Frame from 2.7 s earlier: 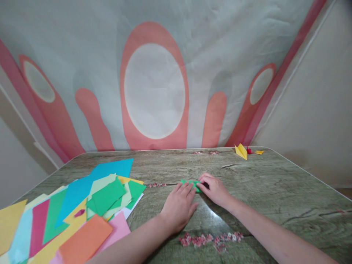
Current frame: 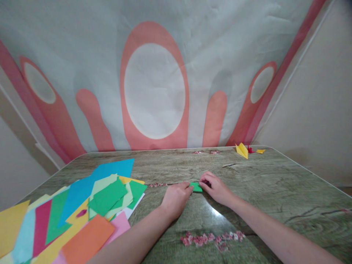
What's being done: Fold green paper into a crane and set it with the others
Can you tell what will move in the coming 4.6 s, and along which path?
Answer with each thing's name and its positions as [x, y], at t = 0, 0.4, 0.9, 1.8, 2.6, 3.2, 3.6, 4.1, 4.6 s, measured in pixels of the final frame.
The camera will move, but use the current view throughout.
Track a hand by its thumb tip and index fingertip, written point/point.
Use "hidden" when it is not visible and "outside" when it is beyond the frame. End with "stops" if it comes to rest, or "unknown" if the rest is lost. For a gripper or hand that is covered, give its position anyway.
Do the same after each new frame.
left hand: [191, 192]/[193, 192] [192, 192]/[193, 191] [191, 189]/[192, 188] [185, 193]/[193, 185] [184, 192]/[191, 186] [185, 192]/[192, 186] [187, 194]/[193, 189] [185, 194]/[189, 191] [177, 194]/[180, 192]
right hand: [200, 184]/[201, 185] [200, 184]/[200, 185] [198, 190]/[191, 188] [197, 194]/[189, 188] [202, 192]/[202, 194] [202, 189]/[194, 186] [200, 192]/[191, 187] [200, 192]/[192, 189] [202, 190]/[194, 189]

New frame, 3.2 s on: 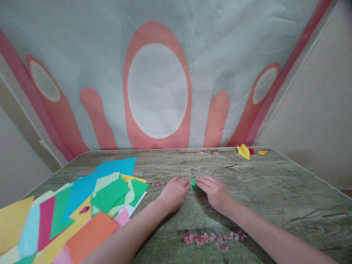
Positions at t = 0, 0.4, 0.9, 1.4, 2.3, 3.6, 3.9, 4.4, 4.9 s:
small folded green paper: [193, 183] [192, 183] [190, 184] [189, 184] [191, 186] [192, 183] [191, 185] [189, 188] [189, 189]
left hand: [186, 192]/[193, 186] [188, 193]/[195, 189] [186, 193]/[190, 190] [178, 193]/[182, 192] [188, 189]/[185, 179] [191, 186]/[190, 175] [189, 183]/[189, 175] [188, 181]/[191, 175] [189, 185]/[191, 176]
right hand: [203, 189]/[195, 185] [201, 192]/[192, 187] [202, 192]/[193, 188] [203, 190]/[195, 188] [201, 189]/[198, 181] [192, 190]/[197, 170] [198, 182]/[197, 175] [197, 185]/[195, 178] [196, 187]/[192, 184]

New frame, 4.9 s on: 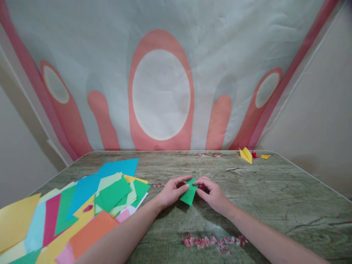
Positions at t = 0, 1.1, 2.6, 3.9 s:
left hand: [190, 187]/[193, 178] [193, 192]/[191, 187] [193, 192]/[193, 182] [191, 185]/[189, 187]

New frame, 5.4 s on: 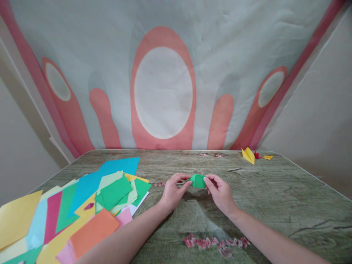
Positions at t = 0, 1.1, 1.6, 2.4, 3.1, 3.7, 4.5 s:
small folded green paper: [198, 181] [196, 185] [196, 188] [197, 191] [197, 191] [198, 191] [198, 195]
left hand: [190, 182]/[191, 179] [192, 185]/[191, 183] [194, 186]/[194, 186] [196, 189]/[197, 190] [195, 190]/[196, 190] [196, 191]/[196, 191] [197, 192]/[198, 196]
right hand: [206, 180]/[204, 180] [204, 187]/[201, 186] [201, 189]/[196, 186] [201, 190]/[194, 187] [201, 188]/[195, 187] [201, 188]/[196, 188] [200, 189]/[198, 193]

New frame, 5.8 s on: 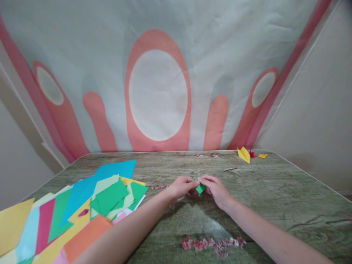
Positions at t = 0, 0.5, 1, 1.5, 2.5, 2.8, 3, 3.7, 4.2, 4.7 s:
small folded green paper: [200, 188] [200, 188] [201, 184] [197, 182] [198, 186] [195, 189] [195, 189] [195, 182] stops
left hand: [201, 181]/[200, 191] [204, 186]/[204, 192] [206, 188]/[202, 194] [203, 189]/[204, 197] [196, 181]/[196, 186] [196, 181]/[194, 185] [196, 180]/[194, 185] [198, 183]/[196, 186] [198, 182]/[196, 189] [190, 176]/[191, 185]
right hand: [199, 179]/[199, 183] [199, 180]/[200, 185] [201, 177]/[200, 181] [198, 182]/[199, 188] [196, 188]/[200, 193] [195, 191]/[199, 196] [195, 191]/[199, 196] [199, 181]/[203, 191] [201, 179]/[203, 187] [201, 184]/[197, 173]

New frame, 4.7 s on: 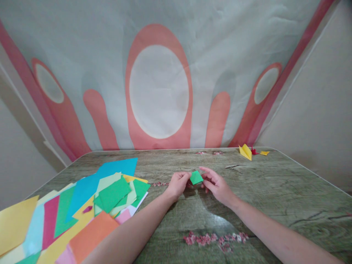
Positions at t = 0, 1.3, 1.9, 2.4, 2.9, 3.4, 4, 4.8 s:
left hand: [192, 174]/[193, 182] [191, 183]/[196, 182] [192, 188]/[195, 186] [191, 188]/[196, 186] [193, 187]/[199, 181] [193, 187]/[199, 181] [194, 189]/[195, 184] [197, 188]/[196, 186]
right hand: [203, 181]/[199, 170] [201, 184]/[198, 184] [201, 185]/[198, 182] [205, 180]/[201, 179] [207, 186]/[199, 182] [212, 188]/[201, 187] [204, 188]/[200, 188] [204, 187]/[198, 181]

